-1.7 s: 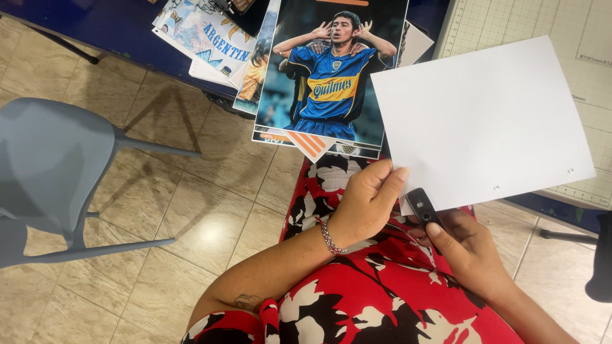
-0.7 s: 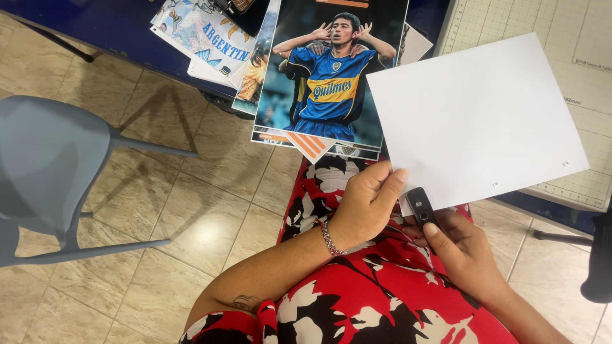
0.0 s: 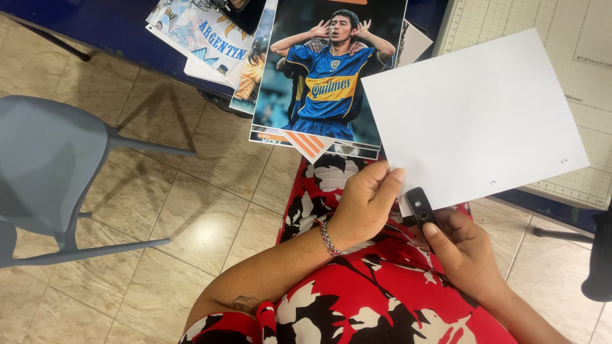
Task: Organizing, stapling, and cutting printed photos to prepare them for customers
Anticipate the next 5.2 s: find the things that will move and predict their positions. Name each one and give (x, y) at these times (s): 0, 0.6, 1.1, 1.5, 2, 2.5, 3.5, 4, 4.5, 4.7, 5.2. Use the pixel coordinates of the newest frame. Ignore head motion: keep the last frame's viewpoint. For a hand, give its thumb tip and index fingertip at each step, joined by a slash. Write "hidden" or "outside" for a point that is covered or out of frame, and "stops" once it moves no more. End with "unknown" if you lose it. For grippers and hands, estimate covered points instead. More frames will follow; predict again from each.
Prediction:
Maradona number 10 photo with white back: (473, 121) (473, 117) (478, 130) (484, 121) outside (319, 61) (286, 61) (295, 57) stops
black stapler-style punch: (423, 214) (426, 212) (431, 213) (422, 204) (464, 178) (512, 147) outside outside outside stops
left hand: (400, 173)/(393, 196) (401, 174)/(391, 196) (426, 148)/(433, 131) (430, 144)/(442, 122) (337, 117)/(369, 62) (345, 157)/(336, 103) (373, 159)/(379, 112) outside outside outside (550, 59)/(601, 15)
right hand: (427, 228)/(422, 222) (432, 227)/(431, 224) (436, 230)/(426, 211) (436, 220)/(420, 202) unknown

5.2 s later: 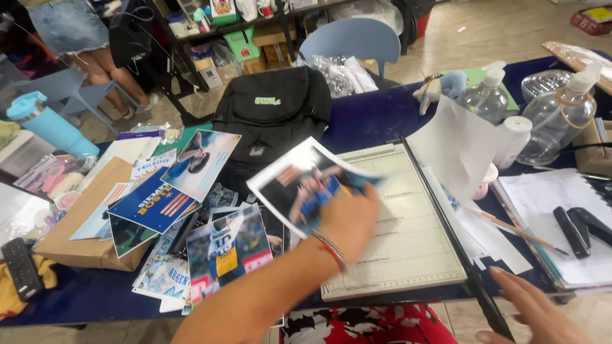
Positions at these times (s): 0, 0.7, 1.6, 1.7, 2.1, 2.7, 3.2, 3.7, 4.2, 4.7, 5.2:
white-bordered photo of footballer in blue and yellow: (311, 187) (365, 238) (382, 220) stops
paper cutter blade arm with black handle: (454, 244) (470, 224) (465, 221) (462, 221) (462, 222) (461, 221) (458, 221) stops
left hand: (356, 210)/(365, 182) (418, 266)/(406, 232) (438, 238)/(417, 179) (438, 238)/(417, 179) (439, 238)/(417, 178) (439, 238)/(418, 178) (440, 238)/(416, 180) (443, 241)/(415, 180) stops
right hand: (477, 334)/(489, 268) (507, 276)/(525, 259) (505, 294)/(520, 286) (505, 297)/(521, 287) (508, 299)/(523, 289) (509, 300)/(524, 289) (506, 299)/(518, 291) stops

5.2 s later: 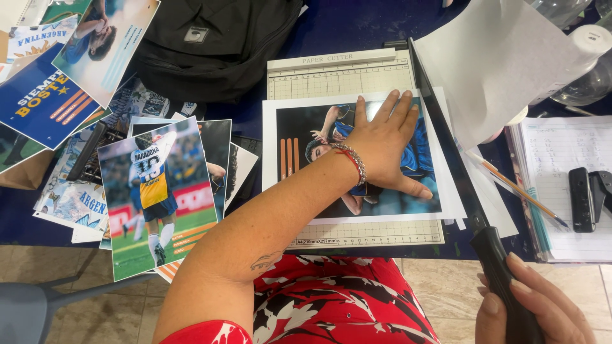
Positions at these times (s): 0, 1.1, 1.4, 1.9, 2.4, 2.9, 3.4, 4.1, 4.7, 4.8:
white-bordered photo of footballer in blue and yellow: (357, 158) (356, 157) (355, 157) (351, 157) (356, 156) (361, 157) (357, 153) (357, 155) (325, 184) (322, 184)
paper cutter blade arm with black handle: (470, 198) (462, 198) (458, 201) (451, 204) (451, 206) (447, 200) (444, 204) (462, 205) (549, 219) (553, 219)
left hand: (431, 200)/(416, 108) (429, 201)/(415, 107) (428, 202)/(414, 107) (426, 203)/(412, 106) (425, 204)/(413, 107) (426, 205)/(415, 108) (427, 206)/(415, 107) (427, 196)/(415, 112) (339, 223)/(357, 173) (346, 217)/(358, 159)
right hand: (491, 291)/(509, 286) (478, 291)/(506, 284) (470, 294)/(499, 288) (458, 297)/(485, 292) (435, 314)/(478, 276) (452, 294)/(475, 245) (443, 304)/(465, 249) (477, 309)/(491, 272) (514, 322)/(548, 289) (515, 320)/(552, 291)

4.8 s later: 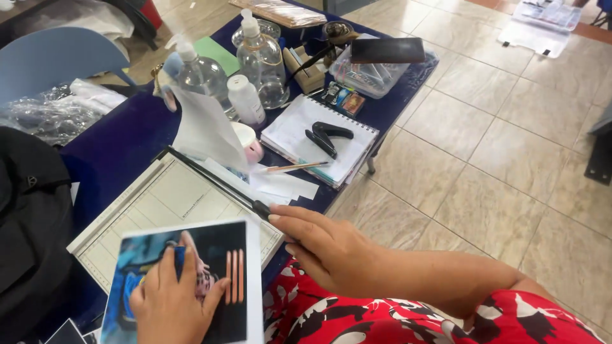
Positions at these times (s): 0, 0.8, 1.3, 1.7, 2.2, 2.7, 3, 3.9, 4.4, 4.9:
white-bordered photo of footballer in blue and yellow: (184, 285) (205, 252) (204, 241) (202, 240) (202, 241) (201, 242) (202, 241) (202, 242) (200, 240) (198, 245)
paper cutter blade arm with black handle: (239, 193) (247, 198) (258, 195) (262, 196) (260, 198) (258, 201) (258, 200) (257, 203) (261, 204) (267, 212)
left hand: (227, 284)/(193, 244) (251, 226)/(214, 190) (248, 212)/(208, 182) (247, 211)/(207, 181) (246, 211)/(207, 181) (246, 211)/(206, 182) (247, 211)/(207, 182) (251, 213)/(206, 182) (259, 221)/(203, 184) (258, 223)/(203, 183)
right hand: (290, 247)/(273, 221) (307, 233)/(307, 216) (316, 234)/(318, 215) (319, 236)/(323, 220) (317, 240)/(321, 224) (312, 244)/(318, 228) (313, 243)/(317, 226) (313, 243)/(319, 230) (314, 243)/(318, 230) (317, 257)/(320, 239)

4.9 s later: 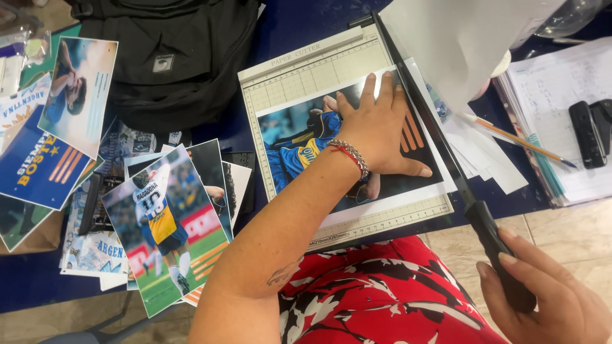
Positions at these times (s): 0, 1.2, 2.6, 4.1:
white-bordered photo of footballer in blue and yellow: (353, 151) (354, 150) (358, 162) (365, 140)
paper cutter blade arm with black handle: (457, 175) (446, 168) (491, 147) (479, 153)
left hand: (433, 177)/(400, 87) (433, 178)/(401, 89) (412, 161)/(395, 99) (420, 137)/(396, 72)
right hand: (482, 266)/(511, 257) (471, 260)/(482, 221) (545, 247)/(606, 222) (532, 269)/(586, 244)

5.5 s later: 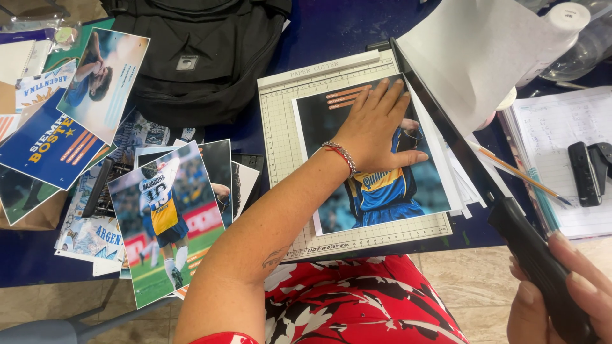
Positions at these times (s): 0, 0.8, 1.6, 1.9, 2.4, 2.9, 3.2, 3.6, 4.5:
paper cutter blade arm with black handle: (481, 178) (481, 177) (478, 177) (479, 178) (465, 190) (458, 185) (453, 190) stops
left hand: (426, 158)/(409, 95) (427, 173)/(406, 97) (427, 176)/(405, 96) (426, 177)/(405, 95) (426, 174)/(404, 91) (428, 176)/(406, 92) stops
right hand: (521, 292)/(574, 275) (525, 291)/(577, 277) (520, 289)/(572, 274) (516, 286)/(562, 270) (486, 284)/(509, 271) (478, 271)/(490, 232) (467, 280)/(482, 239) (466, 279)/(483, 231) (467, 278)/(480, 229)

